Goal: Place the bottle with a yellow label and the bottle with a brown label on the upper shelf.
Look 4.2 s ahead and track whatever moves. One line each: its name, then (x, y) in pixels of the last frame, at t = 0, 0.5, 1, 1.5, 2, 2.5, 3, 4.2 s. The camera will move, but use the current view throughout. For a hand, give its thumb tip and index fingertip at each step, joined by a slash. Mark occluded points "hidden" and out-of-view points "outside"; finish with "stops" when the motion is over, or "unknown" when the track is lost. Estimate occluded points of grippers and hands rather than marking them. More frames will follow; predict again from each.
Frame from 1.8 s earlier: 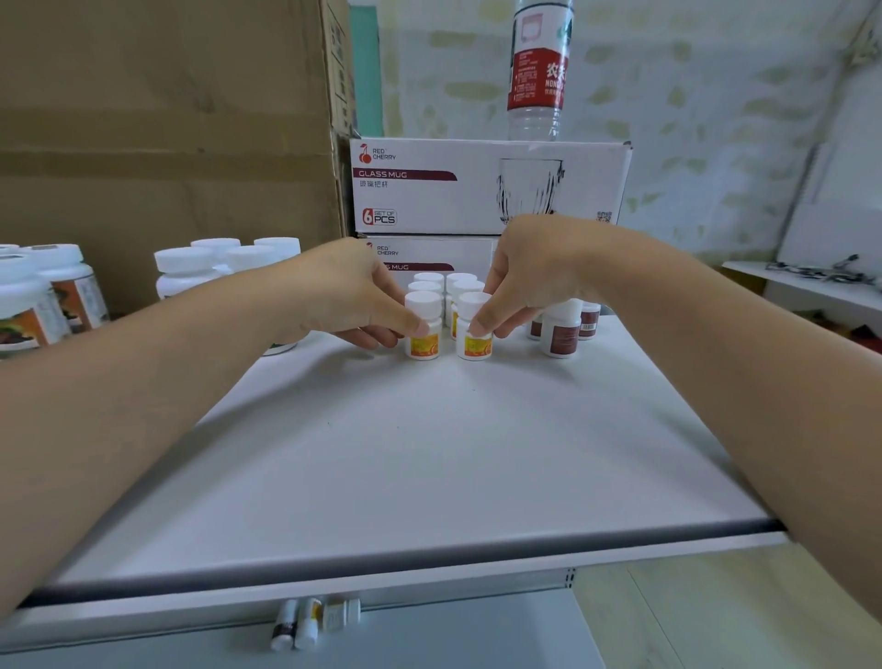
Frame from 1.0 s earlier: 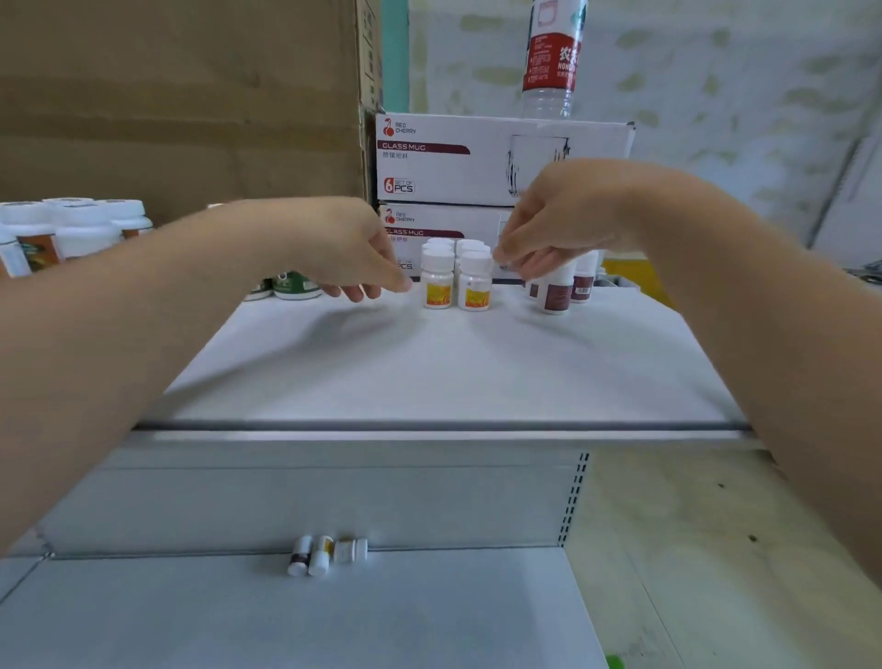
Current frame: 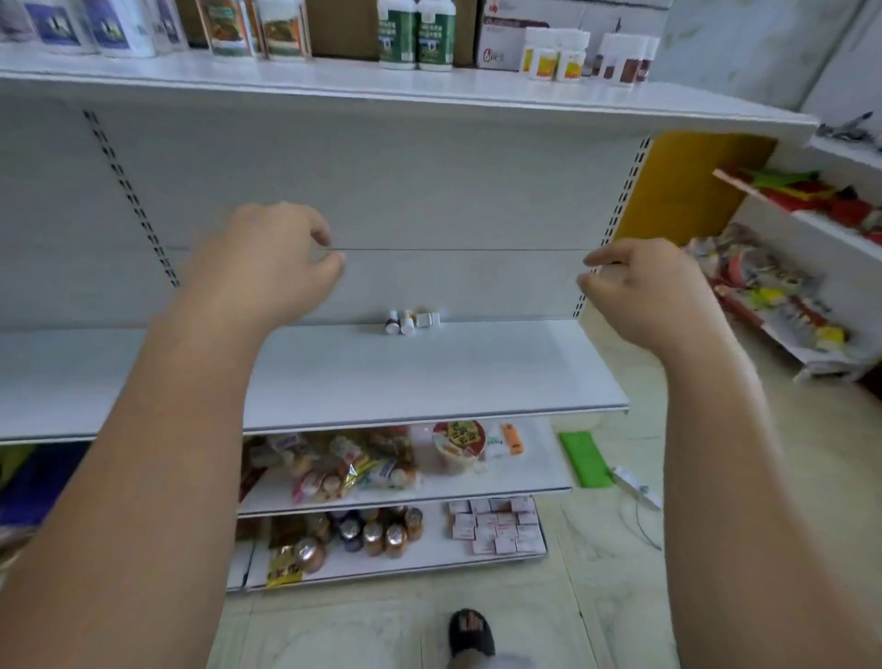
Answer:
small white bottle with brown label: (393, 323) (393, 323) (393, 322) (383, 324) (369, 288) (476, 168) (628, 0) (543, 62)
small white bottle with yellow label: (408, 323) (408, 323) (406, 321) (414, 321) (456, 283) (609, 180) outside (588, 62)
left hand: (340, 250)/(332, 243) (341, 336)/(334, 329) (387, 316)/(380, 334) (395, 323)/(388, 328) (370, 294)/(361, 285) (487, 161)/(506, 120) outside (558, 57)/(552, 38)
right hand: (581, 272)/(579, 260) (467, 329)/(467, 324) (413, 312)/(419, 317) (409, 323)/(417, 319) (458, 275)/(459, 260) (618, 154)/(606, 125) outside (586, 63)/(592, 46)

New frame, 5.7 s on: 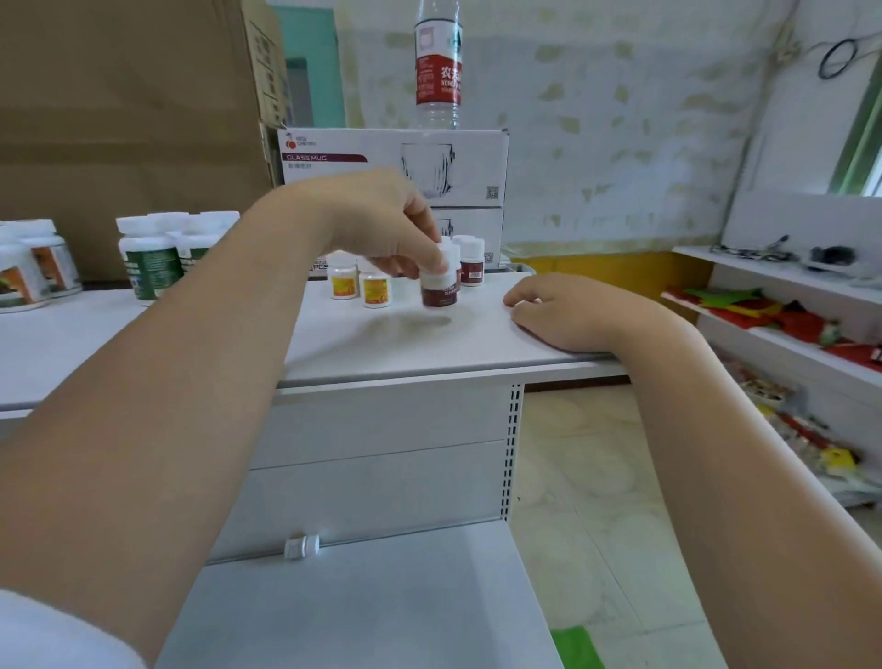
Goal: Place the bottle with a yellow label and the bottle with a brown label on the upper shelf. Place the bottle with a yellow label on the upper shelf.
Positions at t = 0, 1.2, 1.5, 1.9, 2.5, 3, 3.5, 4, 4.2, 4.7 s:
small white bottle with brown label: (438, 276) (477, 269) (475, 268) stops
small white bottle with yellow label: (302, 546) (302, 546) (302, 546) (302, 546) (302, 546) (302, 546) (302, 546) (299, 548) (297, 553) (271, 597)
left hand: (444, 264)/(437, 252) (489, 261)/(471, 251) (492, 260)/(470, 249) (457, 227)/(449, 226) (224, 355)/(247, 348) outside (141, 650)/(150, 631) (262, 593)/(260, 566) (257, 596)/(255, 570) (222, 631)/(225, 594)
right hand: (515, 303)/(497, 301) (504, 305)/(497, 307) (503, 306)/(498, 308) (516, 301)/(503, 305) (437, 363)/(434, 327) outside/(274, 613) (319, 623)/(323, 598) (303, 567)/(301, 542) (299, 558)/(298, 541) (265, 574)/(274, 578)

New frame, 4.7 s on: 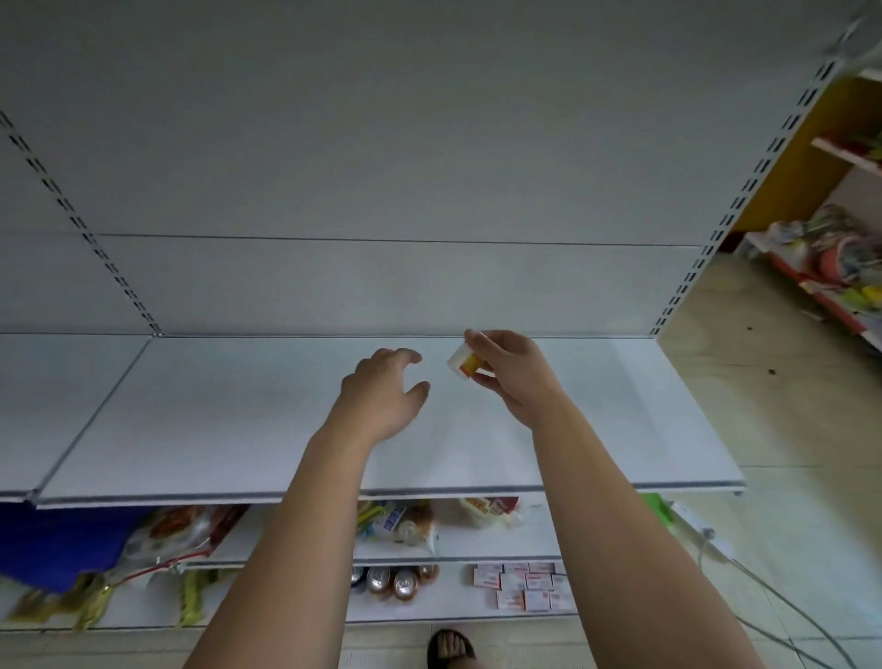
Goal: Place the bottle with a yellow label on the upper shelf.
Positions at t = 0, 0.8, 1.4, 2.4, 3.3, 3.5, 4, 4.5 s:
small white bottle with yellow label: (470, 357) (677, 227) hidden outside outside stops
left hand: (427, 377)/(416, 350) (562, 319)/(529, 252) outside outside outside outside outside outside
right hand: (468, 333)/(468, 341) (695, 166)/(646, 143) unknown

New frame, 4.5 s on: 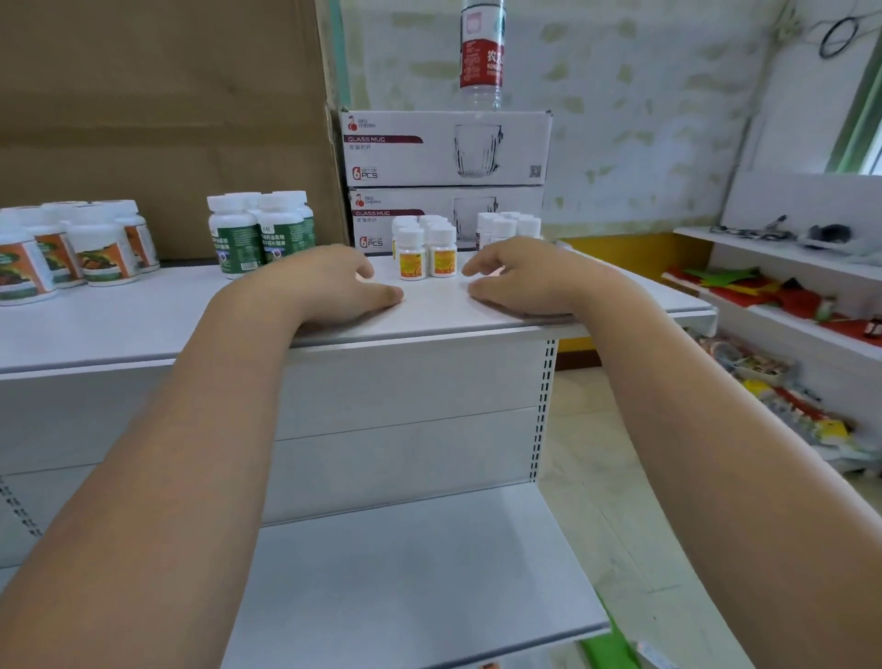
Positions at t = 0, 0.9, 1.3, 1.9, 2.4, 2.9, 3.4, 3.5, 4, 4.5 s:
left hand: (403, 286)/(373, 287) (507, 264)/(505, 246) (507, 267)/(507, 256) (500, 268)/(505, 260) (500, 268)/(511, 259) (508, 222)/(498, 208) (443, 232)/(437, 187) (443, 260)/(443, 211) (421, 284)/(443, 251) (413, 286)/(441, 245)
right hand: (472, 282)/(460, 272) (528, 271)/(513, 258) (522, 270)/(506, 261) (521, 260)/(499, 250) (520, 259)/(498, 247) (545, 225)/(533, 198) (446, 237)/(442, 188) (436, 245)/(447, 226) (432, 270)/(433, 260) (439, 273)/(415, 249)

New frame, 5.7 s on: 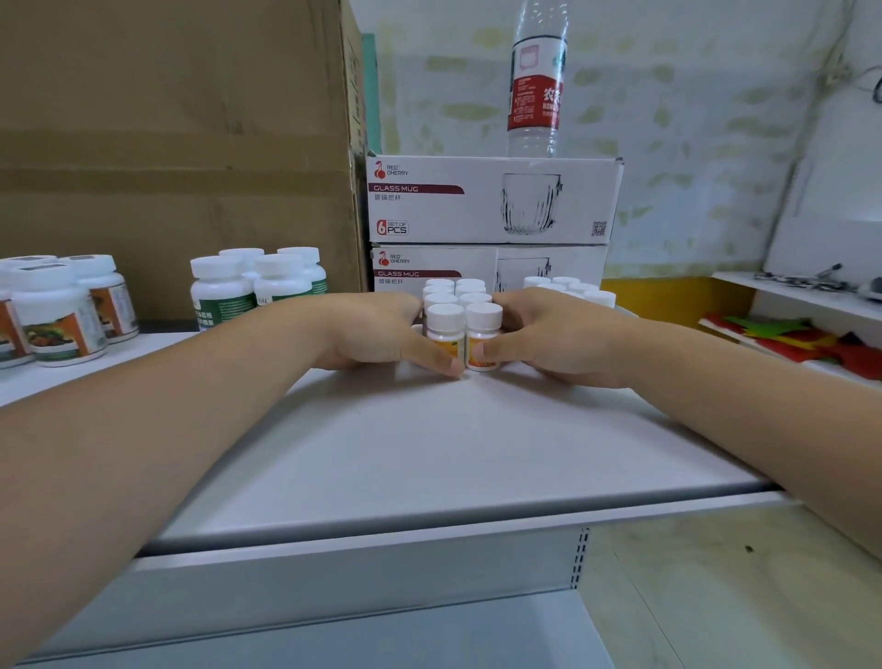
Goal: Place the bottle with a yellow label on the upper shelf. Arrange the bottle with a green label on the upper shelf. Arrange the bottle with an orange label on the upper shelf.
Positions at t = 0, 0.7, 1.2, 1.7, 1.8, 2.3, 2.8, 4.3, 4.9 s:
white bottle with green label: (222, 291) (222, 291) (222, 291) (222, 291) (222, 291) (223, 309) (225, 309) (238, 308) (224, 298)
white bottle with green label: (283, 279) (283, 279) (283, 279) (283, 279) (283, 279) (271, 305) (275, 306) (258, 305) (219, 299)
left hand: (464, 381)/(474, 348) (461, 382)/(480, 355) (483, 358)/(438, 334) (296, 265)/(269, 166) (277, 273)/(235, 176) (268, 312)/(225, 264) (244, 340)/(269, 293) (243, 348)/(255, 290) (199, 289)/(173, 233)
right hand: (475, 358)/(462, 343) (462, 365)/(457, 344) (471, 326)/(477, 291) (304, 284)/(326, 234) (280, 296)/(317, 253) (247, 256)/(274, 258) (242, 274)/(264, 262) (273, 291)/(248, 282) (235, 180)/(267, 149)

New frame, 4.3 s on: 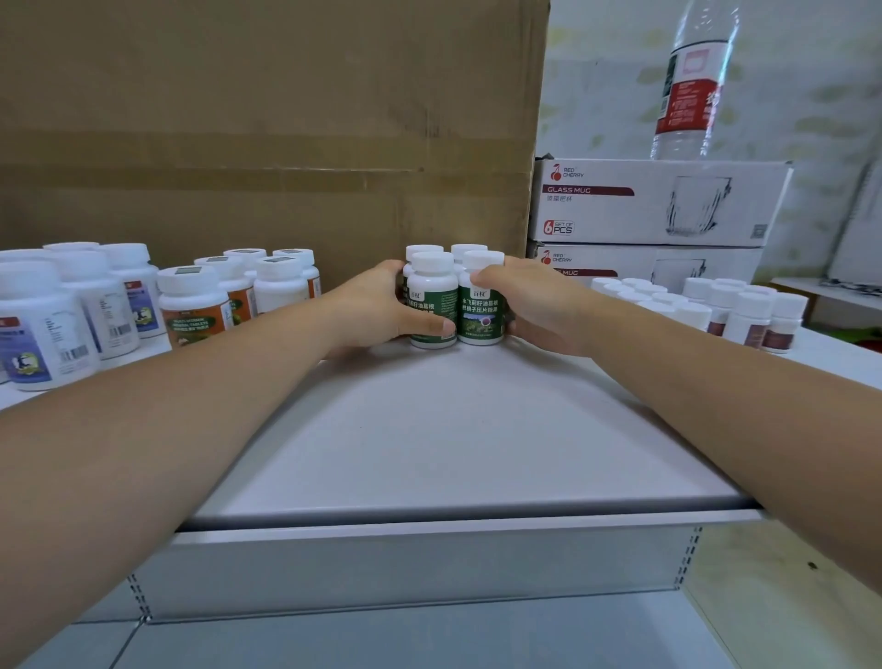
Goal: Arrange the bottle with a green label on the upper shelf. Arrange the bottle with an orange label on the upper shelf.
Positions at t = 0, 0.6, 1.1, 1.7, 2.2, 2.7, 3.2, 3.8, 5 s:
white bottle with green label: (481, 298) (455, 292) stops
left hand: (462, 338)/(433, 284) (442, 282)/(389, 230) (257, 296)/(205, 205) (263, 316)/(215, 247) (262, 308)/(225, 242) (247, 360)/(268, 297) (243, 354)/(275, 293) (239, 355)/(269, 285) (245, 350)/(286, 293)
right hand: (472, 286)/(454, 276) (475, 182)/(484, 153) (294, 241)/(316, 236) (247, 282)/(293, 270) (242, 284)/(303, 267) (250, 285)/(290, 272) (242, 286)/(240, 276) (259, 287)/(240, 270) (263, 291)/(305, 268)

